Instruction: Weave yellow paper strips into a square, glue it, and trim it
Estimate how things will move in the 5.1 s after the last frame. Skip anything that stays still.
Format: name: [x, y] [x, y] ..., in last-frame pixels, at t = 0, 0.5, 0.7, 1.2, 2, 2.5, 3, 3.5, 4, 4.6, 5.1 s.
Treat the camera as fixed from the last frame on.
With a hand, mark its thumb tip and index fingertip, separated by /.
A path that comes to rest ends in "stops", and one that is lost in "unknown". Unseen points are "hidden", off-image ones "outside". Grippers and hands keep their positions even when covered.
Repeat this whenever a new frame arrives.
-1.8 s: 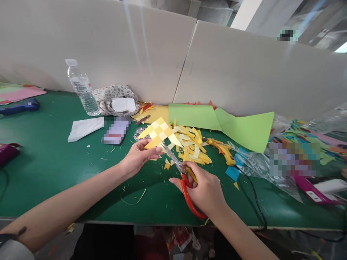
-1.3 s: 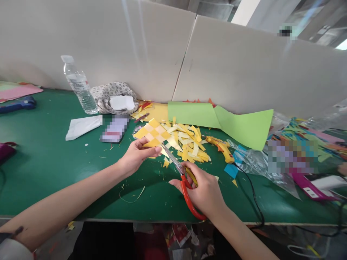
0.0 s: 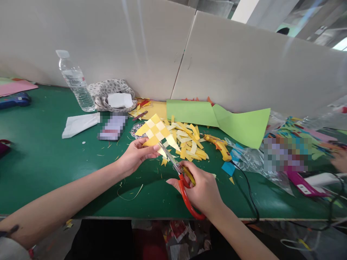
yellow woven paper square: [155, 129] [156, 132] [156, 133] [157, 133] [156, 132] [157, 132] [154, 129] [161, 135] [154, 130] [143, 122] [167, 149]
scissors with red and yellow handles: [180, 171] [180, 171] [179, 172] [180, 172] [179, 172] [176, 167] [174, 163] [177, 168] [173, 163] [182, 158] [191, 147]
left hand: [159, 147]/[157, 145] [160, 148]/[156, 146] [161, 148]/[158, 146] [161, 150]/[159, 146] [160, 149]/[159, 148] [161, 150]/[160, 148] [159, 147]/[158, 146] [162, 153]/[162, 150] [159, 147]/[157, 146] [148, 134]/[145, 134] [165, 159]/[157, 150]
right hand: [171, 178]/[179, 169] [170, 181]/[178, 168] [171, 180]/[178, 168] [170, 179]/[178, 169] [169, 178]/[178, 170] [164, 175]/[175, 162] [164, 172]/[174, 160] [167, 177]/[176, 162] [160, 173]/[173, 157] [172, 165]/[181, 154] [180, 152]/[181, 147]

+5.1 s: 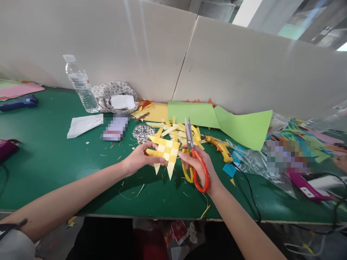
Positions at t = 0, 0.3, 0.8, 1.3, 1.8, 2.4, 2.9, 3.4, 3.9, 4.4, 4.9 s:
yellow woven paper square: [168, 150] [171, 154] [167, 152] [166, 148] [170, 153] [169, 154] [146, 130] stops
scissors with red and yellow handles: [191, 148] [192, 152] [190, 153] [185, 153] [191, 151] [190, 152] [181, 157] [173, 164] stops
left hand: [165, 160]/[158, 151] [166, 163]/[161, 152] [170, 173]/[169, 167] [166, 165]/[165, 159] [171, 175]/[169, 175] [173, 179]/[172, 179] [158, 143]/[155, 142] [158, 144]/[156, 142] stops
right hand: [180, 153]/[182, 148] [179, 159]/[182, 148] [176, 160]/[182, 147] [173, 159]/[179, 148] [178, 159]/[180, 146] [178, 159]/[180, 146] [171, 162]/[177, 148] [161, 169]/[171, 153] [163, 169]/[171, 155] stops

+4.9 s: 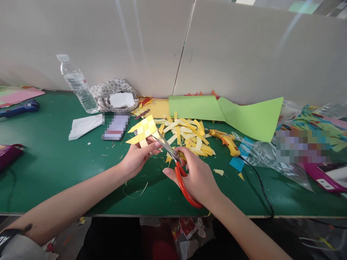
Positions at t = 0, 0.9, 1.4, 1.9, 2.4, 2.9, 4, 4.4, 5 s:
yellow woven paper square: [146, 128] [146, 127] [144, 126] [139, 127] [140, 127] [145, 130] [145, 133] [146, 133] [152, 124]

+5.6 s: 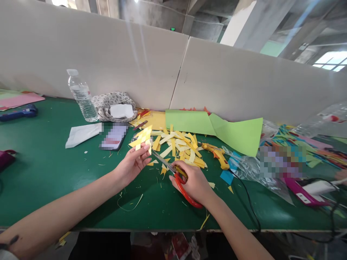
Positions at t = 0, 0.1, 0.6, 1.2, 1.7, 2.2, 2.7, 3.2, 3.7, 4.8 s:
yellow woven paper square: [144, 136] [138, 133] [165, 157] [163, 160] [146, 144] [162, 159] [163, 159] [163, 160] [163, 160] [166, 172]
scissors with red and yellow handles: [175, 171] [176, 170] [188, 160] [183, 165] [188, 162] [182, 167] [182, 168] [183, 167] [183, 166] [190, 162]
left hand: [148, 146]/[145, 145] [145, 142]/[142, 141] [169, 174]/[167, 175] [167, 167]/[165, 170] [154, 150]/[153, 152] [166, 166]/[163, 167] [166, 165]/[162, 166] [166, 166]/[164, 166] [165, 164]/[163, 165] [170, 179]/[168, 178]
right hand: [172, 177]/[171, 169] [174, 175]/[173, 167] [173, 169]/[178, 156] [168, 173]/[174, 161] [173, 169]/[177, 158] [168, 174]/[174, 162] [170, 175]/[175, 162] [170, 175]/[176, 163] [170, 175]/[176, 162] [175, 169]/[183, 156]

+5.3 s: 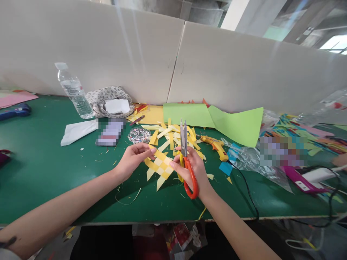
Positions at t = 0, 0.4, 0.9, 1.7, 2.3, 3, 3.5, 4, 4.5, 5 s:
yellow woven paper square: [162, 165] [164, 165] [169, 170] [170, 182] [165, 150] [161, 156] stops
scissors with red and yellow handles: [184, 155] [188, 151] [189, 152] [177, 157] [178, 159] [171, 161] stops
left hand: [155, 149]/[154, 151] [155, 152]/[153, 150] [156, 154]/[156, 143] [159, 174]/[160, 169] [154, 148]/[152, 151] [155, 151]/[156, 151] stops
right hand: [170, 163]/[178, 151] [174, 160]/[179, 149] [176, 161]/[176, 150] [169, 169]/[166, 159] [165, 164]/[173, 154] [159, 171]/[171, 154] [159, 172]/[169, 158] [157, 173]/[169, 161] stops

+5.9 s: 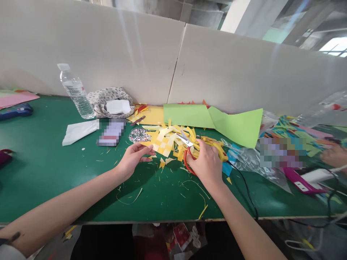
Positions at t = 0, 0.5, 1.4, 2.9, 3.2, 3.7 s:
yellow woven paper square: [163, 144] [166, 187] [172, 170] stops
left hand: [152, 145]/[151, 148] [165, 171]/[161, 171] [147, 139]/[146, 143] [138, 137]/[138, 139] [139, 137]/[138, 140] [138, 128]/[138, 129]
right hand: [190, 152]/[197, 140] [165, 180]/[161, 164] [171, 160]/[176, 155] [170, 161]/[176, 155] stops

